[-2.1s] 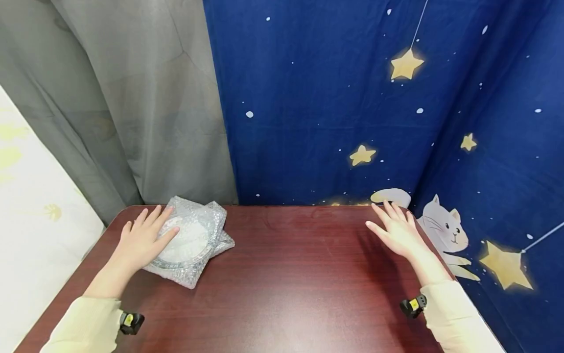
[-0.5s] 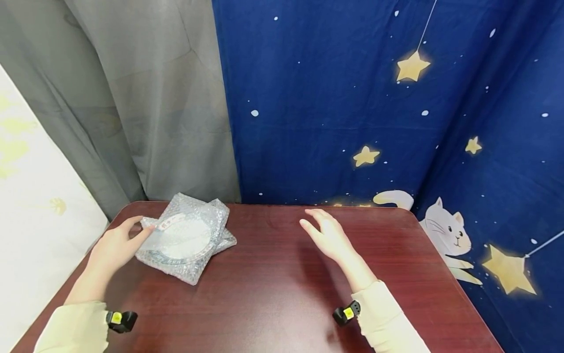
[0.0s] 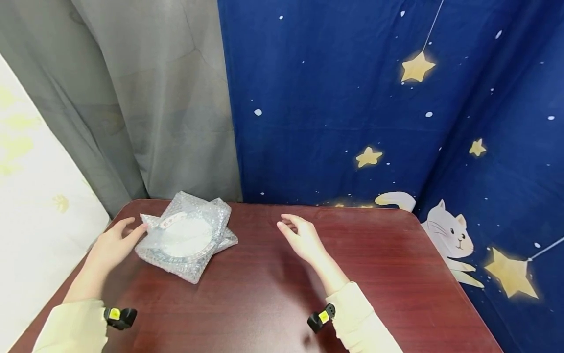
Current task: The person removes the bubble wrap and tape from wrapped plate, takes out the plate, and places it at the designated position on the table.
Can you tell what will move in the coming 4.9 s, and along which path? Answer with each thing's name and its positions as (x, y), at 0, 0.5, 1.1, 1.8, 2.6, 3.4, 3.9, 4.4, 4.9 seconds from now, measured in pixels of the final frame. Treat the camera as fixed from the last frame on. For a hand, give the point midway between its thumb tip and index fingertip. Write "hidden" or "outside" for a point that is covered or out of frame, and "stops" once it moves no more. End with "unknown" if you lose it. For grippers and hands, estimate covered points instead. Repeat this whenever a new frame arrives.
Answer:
left hand: (132, 222) (131, 222) (137, 228) (141, 229) (144, 230) (144, 233) (146, 234) stops
right hand: (274, 220) (253, 222) (234, 230) (222, 232) (218, 233) (213, 238) (213, 237) (218, 234) (220, 234)

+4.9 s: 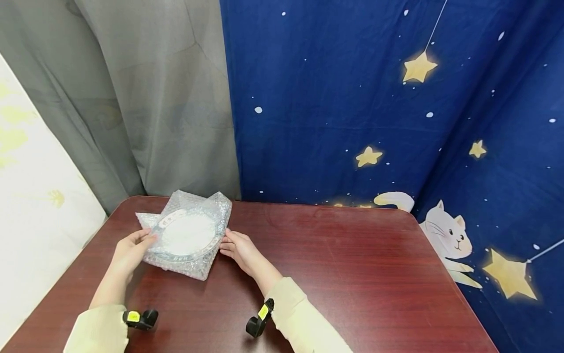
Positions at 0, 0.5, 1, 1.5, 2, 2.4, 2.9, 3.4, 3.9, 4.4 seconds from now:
white plate with teal lettered rim: (188, 234) (191, 233) (198, 231) (207, 232) (223, 234) (243, 239) (267, 246) (280, 248) stops
clear bubble wrap sheet: (189, 234) (193, 234) (199, 233) (207, 234) (224, 236) (244, 240) (268, 247) (281, 250) stops
left hand: (147, 233) (150, 231) (157, 231) (166, 232) (183, 232) (202, 236) (228, 246) (246, 252) stops
right hand: (218, 232) (220, 233) (225, 234) (234, 236) (251, 238) (269, 243) (293, 251) (306, 254) stops

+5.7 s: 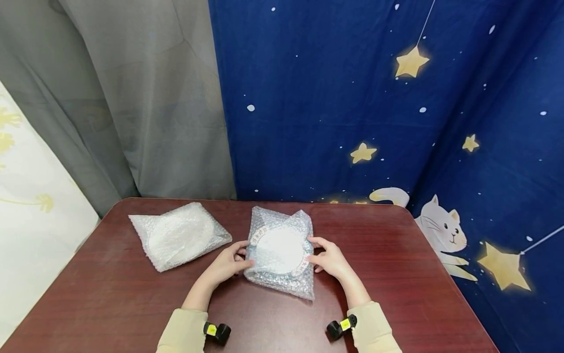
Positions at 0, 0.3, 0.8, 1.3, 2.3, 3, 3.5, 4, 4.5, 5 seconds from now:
right hand: (301, 249) (300, 252) (300, 254) (300, 255) (297, 257) (298, 257) (297, 258) (289, 263) (289, 263) (292, 257)

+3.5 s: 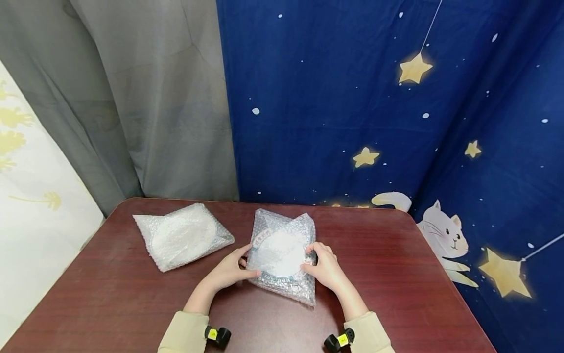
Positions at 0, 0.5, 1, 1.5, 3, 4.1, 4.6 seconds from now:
left hand: (250, 259) (249, 257) (245, 256) (242, 253) (218, 238) (198, 232) (203, 239)
right hand: (299, 261) (291, 266) (291, 265) (294, 260) (324, 236) (338, 245) (339, 250)

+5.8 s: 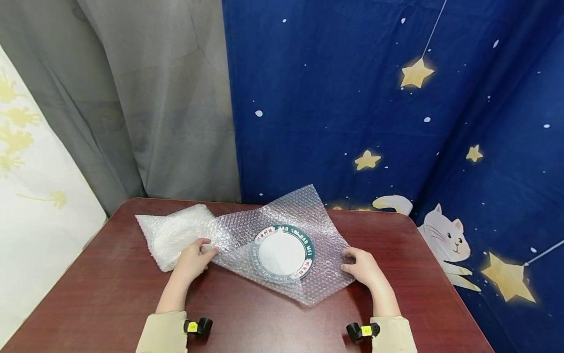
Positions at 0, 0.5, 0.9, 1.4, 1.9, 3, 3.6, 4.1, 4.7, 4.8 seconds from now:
left hand: (207, 245) (207, 246) (208, 249) (211, 256) (211, 259) (213, 262) (216, 267) stops
right hand: (338, 261) (338, 261) (337, 262) (336, 262) (335, 264) (333, 262) (324, 261) (311, 262) (305, 260) (305, 260)

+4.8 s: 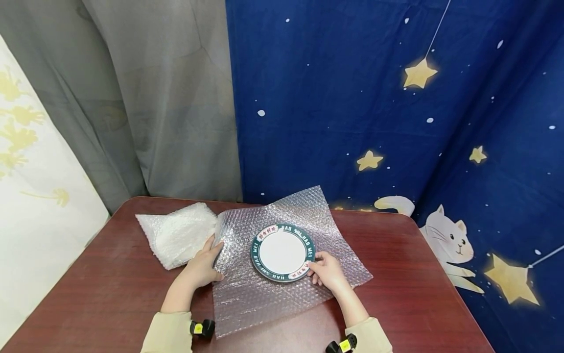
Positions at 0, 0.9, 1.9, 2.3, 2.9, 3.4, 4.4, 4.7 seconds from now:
white plate with teal lettered rim: (283, 253) (283, 254) (283, 254) (283, 254) (286, 252) (293, 244) (309, 233) (318, 230)
right hand: (305, 261) (303, 264) (303, 265) (304, 265) (307, 264) (313, 258) (329, 249) (337, 246)

